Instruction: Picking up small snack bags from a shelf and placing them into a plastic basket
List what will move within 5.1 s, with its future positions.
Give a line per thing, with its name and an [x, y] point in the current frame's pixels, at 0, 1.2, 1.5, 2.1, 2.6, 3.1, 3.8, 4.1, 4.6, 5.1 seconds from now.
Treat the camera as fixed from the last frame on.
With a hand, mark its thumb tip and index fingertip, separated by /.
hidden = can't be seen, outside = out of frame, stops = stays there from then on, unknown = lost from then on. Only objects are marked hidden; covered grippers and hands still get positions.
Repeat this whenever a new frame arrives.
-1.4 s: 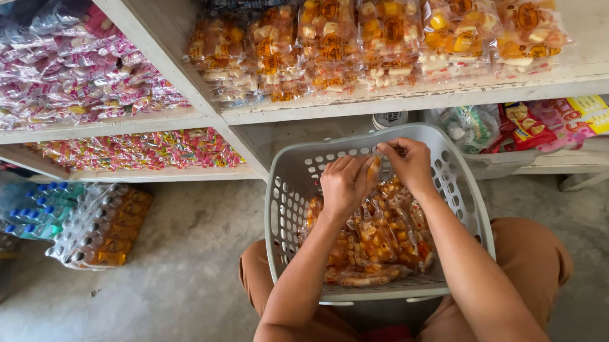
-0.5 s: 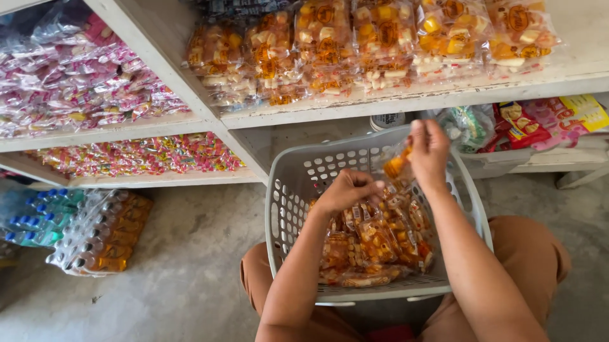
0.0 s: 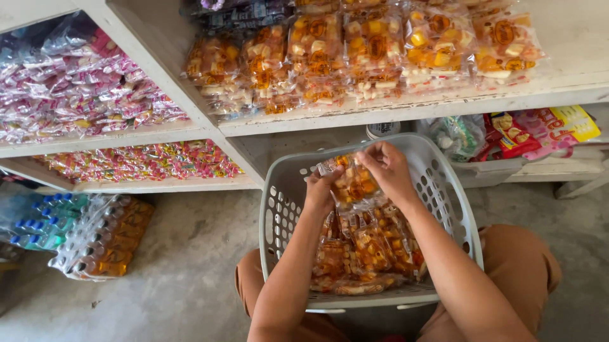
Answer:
clear bag of orange snacks: [350, 179] [369, 186] [343, 179] [351, 35] [496, 3] [500, 28] [494, 24] [499, 25] [492, 28] [492, 28]
left hand: [339, 167]/[333, 169] [365, 197]/[357, 189] [335, 186]/[329, 176] [333, 26]/[335, 15] outside [481, 16]/[481, 13] [538, 36]/[523, 11] [534, 41]/outside [552, 92]/[566, 56] [328, 190]/[314, 179]
right hand: [358, 156]/[365, 156] [371, 151]/[379, 151] [371, 148]/[372, 149] [344, 165]/[344, 154] [352, 164]/[354, 159] [347, 166]/[354, 171] [359, 170]/[363, 174] [375, 183]/[378, 187] [362, 179]/[364, 182] [343, 213]/[348, 205]

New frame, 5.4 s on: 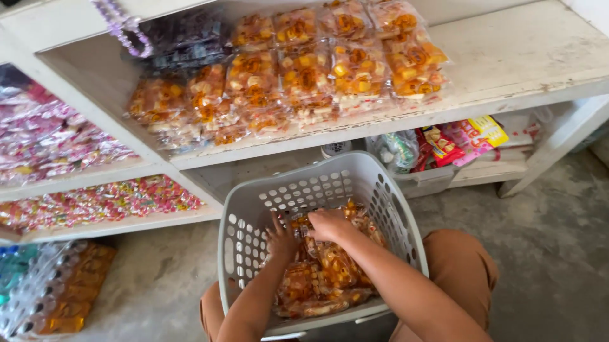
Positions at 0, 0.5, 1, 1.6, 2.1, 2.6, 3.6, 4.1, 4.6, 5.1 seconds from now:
clear bag of orange snacks: hidden hidden [293, 262] [304, 215] [307, 201] [290, 201] [286, 211] [303, 210] [292, 219] [302, 216]
left hand: [297, 239]/[283, 220] [285, 249]/[285, 247] [301, 254]/[295, 239] [294, 199]/[294, 196] [302, 194]/[291, 185] [271, 183]/[276, 186] [269, 184]/[275, 190] [296, 195]/[294, 194] [280, 188]/[276, 190] [297, 193]/[293, 209]
right hand: [310, 235]/[316, 225] [312, 230]/[317, 220] [302, 226]/[309, 207] [299, 192]/[300, 193] [312, 171]/[315, 175] [284, 197]/[292, 191] [285, 193]/[285, 193] [297, 181]/[294, 183] [287, 195]/[289, 200] [297, 190]/[301, 193]

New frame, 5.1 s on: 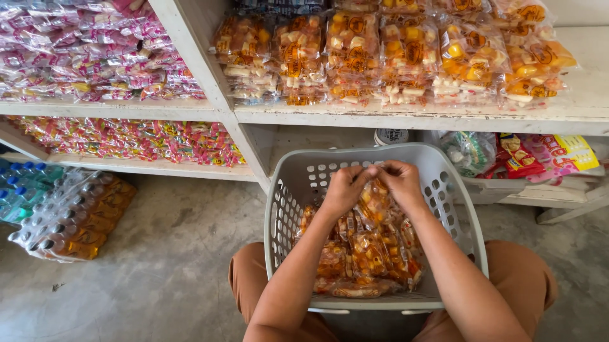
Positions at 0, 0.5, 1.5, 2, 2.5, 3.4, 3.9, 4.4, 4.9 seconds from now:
clear bag of orange snacks: [374, 198] [397, 198] [381, 186] [374, 190] [381, 198] [374, 196] [376, 195] [381, 197] [388, 194]
left hand: [378, 172]/[366, 188] [389, 183]/[376, 208] [364, 168]/[363, 170] [375, 172]/[364, 164] [372, 173]/[370, 164] [371, 173]/[365, 169] [377, 185]/[370, 187] [379, 173]/[381, 178] [384, 186]/[379, 184]
right hand: [372, 169]/[376, 173] [380, 159]/[381, 168] [402, 150]/[390, 158] [377, 164]/[376, 169] [370, 169]/[384, 170] [377, 165]/[376, 170] [373, 166]/[373, 169] [377, 165]/[376, 172] [382, 165]/[384, 168]

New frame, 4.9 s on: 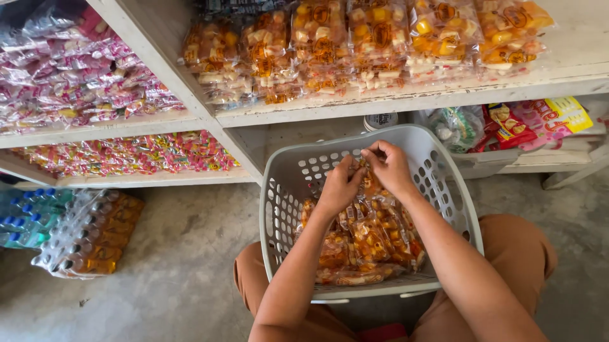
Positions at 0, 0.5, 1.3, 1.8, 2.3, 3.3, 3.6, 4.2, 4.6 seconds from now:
clear bag of orange snacks: [370, 181] [375, 172] [328, 186] [357, 176] [359, 155] [368, 151] [363, 155] [359, 155] [344, 149]
left hand: [365, 173]/[361, 172] [366, 177]/[361, 173] [329, 147]/[326, 163] [355, 167]/[348, 161] [346, 150]/[348, 167] [373, 162]/[357, 156] [369, 160]/[354, 154] [359, 150]/[351, 151] [340, 142]/[339, 150]
right hand: [362, 152]/[365, 155] [377, 142]/[378, 149] [344, 182]/[348, 182] [366, 149]/[361, 154] [353, 161]/[362, 147] [367, 146]/[373, 150] [362, 140]/[368, 152] [358, 142]/[365, 149] [351, 163]/[357, 164]

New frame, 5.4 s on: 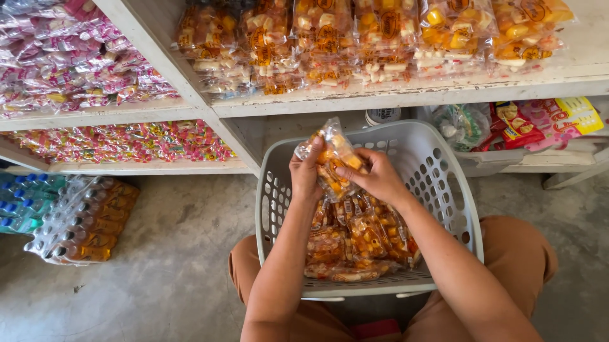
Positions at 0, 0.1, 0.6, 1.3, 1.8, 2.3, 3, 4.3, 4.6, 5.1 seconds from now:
clear bag of orange snacks: [333, 160] [330, 156] [358, 159] [363, 178] [353, 183] [319, 50] [390, 0] [387, 6] stops
clear bag of orange snacks: hidden hidden hidden hidden hidden hidden hidden hidden [376, 236] [357, 198]
left hand: [319, 140]/[314, 148] [303, 138]/[303, 149] [340, 150]/[339, 159] [359, 178]/[351, 170] [341, 195]/[338, 186] [290, 65]/[289, 68] [362, 8]/[355, 11] [376, 243]/[374, 223] [369, 217]/[359, 199] [340, 169]/[343, 173]
right hand: [340, 174]/[343, 165] [343, 166]/[345, 156] [376, 133]/[372, 140] [365, 146]/[372, 141] [381, 136]/[379, 142] [323, 202]/[322, 194] [331, 191]/[336, 188] [351, 177]/[354, 170] [344, 181]/[350, 180] [353, 176]/[356, 175]

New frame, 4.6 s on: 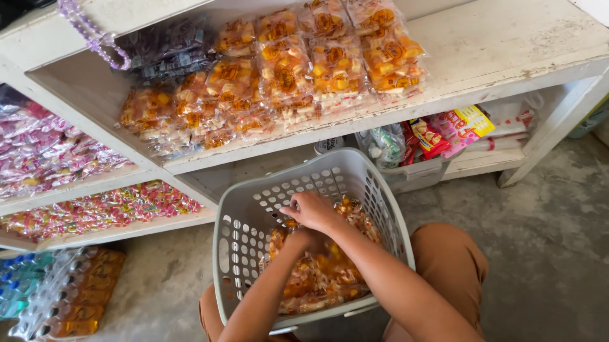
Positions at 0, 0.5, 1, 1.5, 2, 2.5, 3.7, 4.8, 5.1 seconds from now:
clear bag of orange snacks: [331, 258] [299, 224] [313, 216] [305, 215] [323, 188] [333, 185] [296, 230] [311, 221] [314, 212]
left hand: [320, 241]/[314, 225] [280, 200]/[284, 204] [295, 200]/[299, 205] [293, 198]/[292, 209] [283, 198]/[286, 212] [312, 211]/[306, 193] [282, 195]/[284, 206] [300, 199]/[300, 214] [300, 208]/[297, 218]
right hand: [284, 211]/[293, 209] [290, 205]/[294, 204] [299, 185]/[302, 188] [294, 189]/[296, 193] [336, 152]/[330, 165] [358, 162]/[354, 169] [281, 227]/[288, 223] [300, 181]/[303, 197] [310, 171]/[312, 189]

